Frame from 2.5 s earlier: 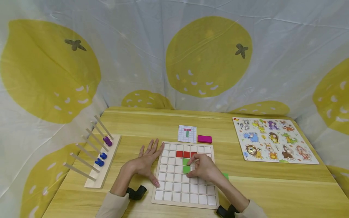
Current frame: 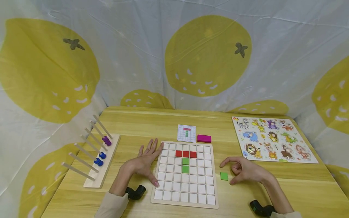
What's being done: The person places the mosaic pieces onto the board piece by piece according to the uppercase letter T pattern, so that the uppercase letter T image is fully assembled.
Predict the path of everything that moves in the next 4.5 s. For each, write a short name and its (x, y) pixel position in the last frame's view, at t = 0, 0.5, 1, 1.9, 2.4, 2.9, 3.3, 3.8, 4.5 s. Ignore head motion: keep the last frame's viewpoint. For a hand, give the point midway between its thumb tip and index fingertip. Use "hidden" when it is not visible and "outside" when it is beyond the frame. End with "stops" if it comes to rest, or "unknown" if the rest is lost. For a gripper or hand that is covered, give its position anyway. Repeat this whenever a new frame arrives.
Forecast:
green square mosaic tile: (224, 176) (224, 176) (224, 176) (222, 175) (210, 168) (187, 175) (186, 177) stops
right hand: (223, 176) (222, 177) (221, 177) (221, 176) (208, 171) (186, 178) (183, 179) stops

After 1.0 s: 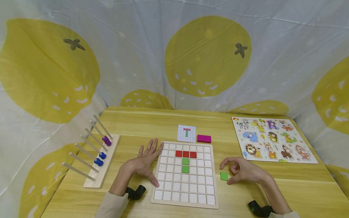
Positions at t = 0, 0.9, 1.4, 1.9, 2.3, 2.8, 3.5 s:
green square mosaic tile: (224, 176) (222, 175) (210, 168) (187, 175) (186, 177) stops
right hand: (221, 177) (221, 176) (208, 171) (186, 178) (183, 180) stops

